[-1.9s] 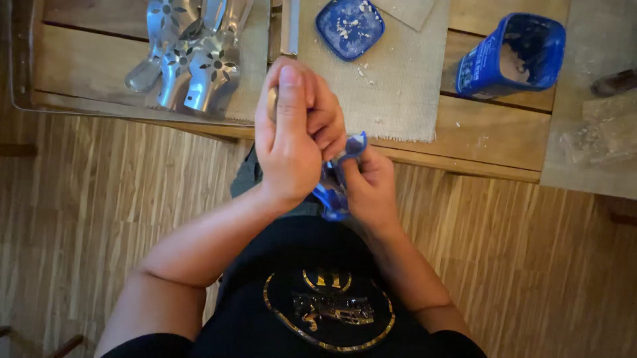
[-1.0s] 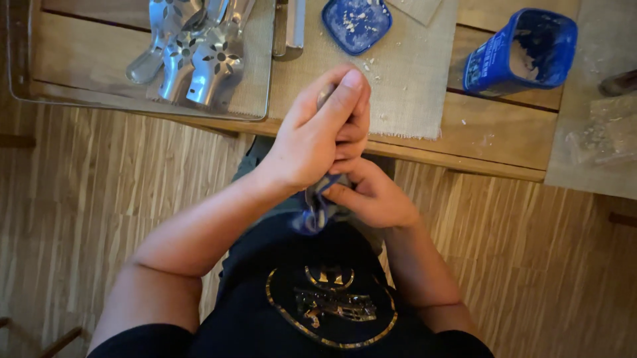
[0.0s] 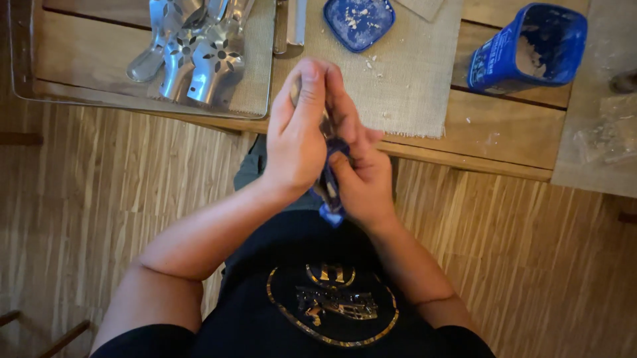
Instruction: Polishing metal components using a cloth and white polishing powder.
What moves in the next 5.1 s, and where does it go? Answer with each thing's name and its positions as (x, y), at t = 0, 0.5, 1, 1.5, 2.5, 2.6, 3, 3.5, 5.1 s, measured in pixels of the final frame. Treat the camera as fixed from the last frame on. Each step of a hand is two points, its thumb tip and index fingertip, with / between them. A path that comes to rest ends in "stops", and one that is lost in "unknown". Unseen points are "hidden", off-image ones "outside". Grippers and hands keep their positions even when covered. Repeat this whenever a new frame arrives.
shiny metal leg piece with flower cutout: (327, 149) (308, 143) (333, 189) (349, 193) (309, 170) (317, 171) (319, 176) (417, 90) (413, 158)
blue and white striped cloth: (332, 189) (319, 208) (326, 211) (346, 205) (305, 200) (308, 200) (313, 201) (388, 134) (382, 140)
left hand: (307, 70)/(336, 85) (278, 13)/(308, 47) (315, 85)/(335, 111) (330, 103)/(346, 128) (324, 44)/(337, 84) (315, 41)/(331, 75) (330, 46)/(343, 88) (393, 174)/(385, 150) (361, 170)/(363, 181)
right hand: (331, 152)/(333, 121) (324, 182)/(315, 179) (337, 160)/(322, 162) (342, 163)/(338, 163) (315, 185)/(306, 153) (322, 180)/(314, 160) (334, 163)/(317, 155) (397, 140)/(385, 129) (444, 117)/(429, 158)

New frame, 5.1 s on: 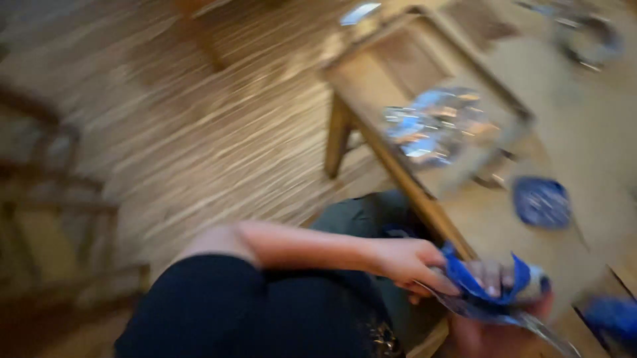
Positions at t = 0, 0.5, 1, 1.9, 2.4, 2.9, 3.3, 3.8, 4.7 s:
shiny metal leg piece with flower cutout: (503, 316) (492, 275) (482, 242) (431, 278) (507, 281) (515, 281) (514, 285) (450, 303) (471, 129)
blue and white striped cloth: (490, 283) hidden hidden (495, 315) (468, 283) (480, 290) (481, 295) (523, 316) (555, 338)
left hand: (451, 289)/(441, 297) (453, 267)/(446, 280) (448, 234)/(448, 235) (457, 291)/(461, 284) (460, 292)/(457, 289) (455, 291)/(458, 288) (455, 290)/(465, 281) (470, 321)/(463, 315) (454, 132)/(446, 127)

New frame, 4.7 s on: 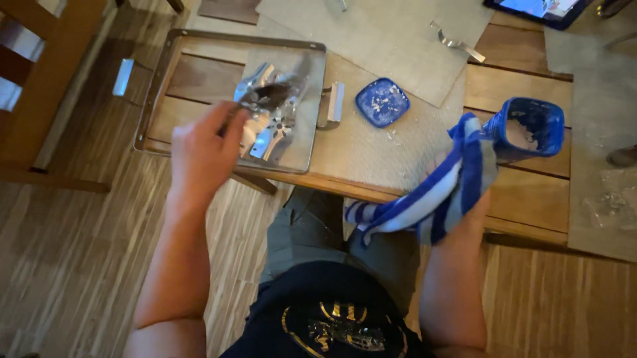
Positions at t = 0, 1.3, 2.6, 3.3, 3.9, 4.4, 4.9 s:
shiny metal leg piece with flower cutout: (271, 95) (321, 111) stops
blue and white striped cloth: (443, 189) (450, 173) (450, 158) (467, 187) (426, 201) (369, 245) (381, 209)
metal ring with three arms: hidden hidden outside (453, 122) (364, 202) (330, 212) (351, 192)
left hand: (245, 115)/(239, 115) (256, 83)/(242, 68) outside (398, 131)/(411, 123) (359, 199)/(352, 179) (337, 165)/(319, 180) (358, 173)/(333, 187)
right hand: (477, 131)/(462, 155) (490, 128)/(466, 142) (487, 97)/(483, 103) (519, 168)/(488, 147) (428, 201)/(427, 176) (350, 249)/(347, 221) (381, 204)/(378, 190)

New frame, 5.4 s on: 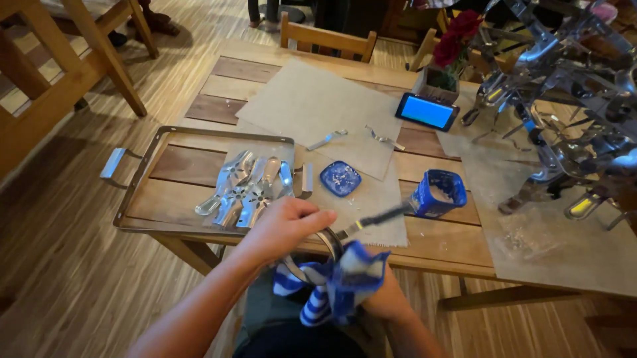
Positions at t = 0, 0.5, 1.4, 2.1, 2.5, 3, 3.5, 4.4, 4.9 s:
blue and white striped cloth: (340, 283) (347, 285) (409, 247) (367, 229) (378, 230) (343, 234) (360, 241) (351, 240) (349, 239)
metal ring with three arms: (314, 254) (323, 257) (298, 226) (349, 179) (349, 198) (352, 196) (337, 217) (338, 204) (345, 204)
left hand: (331, 215)/(318, 235) (332, 221)/(306, 242) (248, 205)/(266, 222) (339, 214)/(345, 207) (337, 235)/(354, 225) (319, 209)/(321, 183) (321, 196)/(315, 191) (330, 179)/(323, 182) (334, 186)/(333, 190)
right hand: (341, 275)/(341, 257) (351, 273)/(339, 266) (485, 234)/(460, 228) (372, 221)/(373, 212) (375, 207)/(370, 201) (377, 213)/(367, 203) (369, 218)/(357, 220) (376, 217)/(357, 217) (367, 232)/(359, 228)

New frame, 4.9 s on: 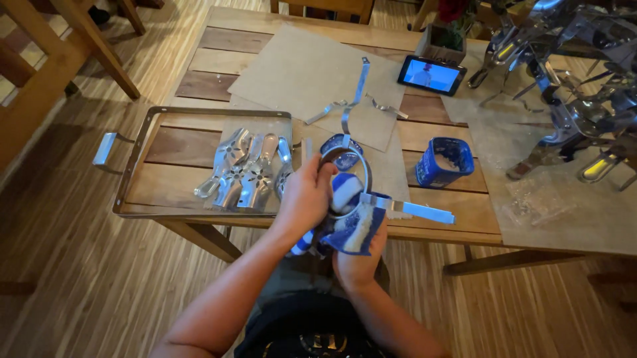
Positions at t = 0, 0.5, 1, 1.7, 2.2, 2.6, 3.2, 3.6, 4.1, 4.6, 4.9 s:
blue and white striped cloth: (348, 219) (374, 210) (389, 198) (396, 212) (397, 207) (379, 217) (367, 230) (367, 220) (397, 226) (377, 247) (361, 245)
metal ring with three arms: (343, 183) (347, 200) (369, 179) (365, 191) (373, 185) (345, 197) (330, 232) (349, 220) (383, 183) (353, 218) (335, 233)
left hand: (330, 165)/(330, 170) (327, 176)/(331, 167) (338, 202)/(322, 186) (333, 246)/(330, 231) (332, 219)/(337, 234) (326, 214)/(332, 217) (310, 231)/(296, 213) (316, 214)/(319, 196) (349, 249)/(340, 240) (333, 217)/(335, 214) (311, 215)/(311, 208)
right hand: (367, 212)/(358, 208) (386, 178)/(374, 172) (394, 164)/(379, 172) (411, 186)/(398, 193) (407, 195)/(391, 197) (389, 203)/(370, 205) (369, 205)/(355, 210) (361, 203)/(351, 199) (416, 197)/(393, 190) (388, 230)/(379, 239) (366, 225)/(354, 225)

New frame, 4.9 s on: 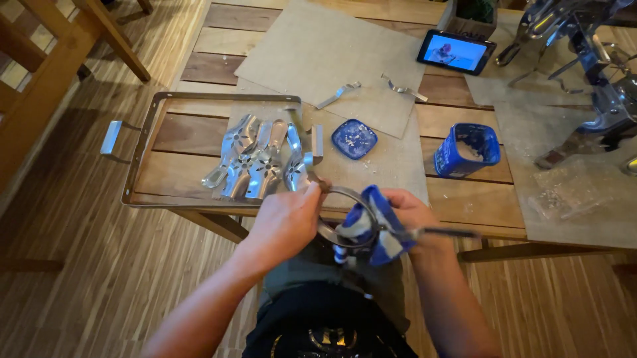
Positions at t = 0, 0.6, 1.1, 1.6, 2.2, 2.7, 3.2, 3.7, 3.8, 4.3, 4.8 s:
blue and white striped cloth: (373, 229) (371, 221) (344, 244) (359, 232) (338, 223) (380, 210) (386, 196) (388, 201) stops
metal ring with three arms: (345, 217) (345, 211) (341, 200) (342, 225) (336, 185) (370, 181) (389, 167) (383, 179) stops
left hand: (320, 199)/(319, 191) (329, 199)/(327, 186) (325, 188)/(327, 184) (317, 205)/(336, 181) (323, 170)/(328, 168) (321, 191)/(335, 198) (296, 183)/(291, 174) (321, 180)/(312, 154) stops
right hand: (378, 208)/(365, 208) (381, 199)/(365, 197) (352, 232)/(347, 218) (372, 204)/(362, 208) (353, 211)/(341, 200) (383, 199)/(376, 182) (391, 147)/(384, 131) (393, 212)/(389, 200) (397, 216)/(393, 204) (409, 221)/(404, 209) (412, 221)/(407, 209)

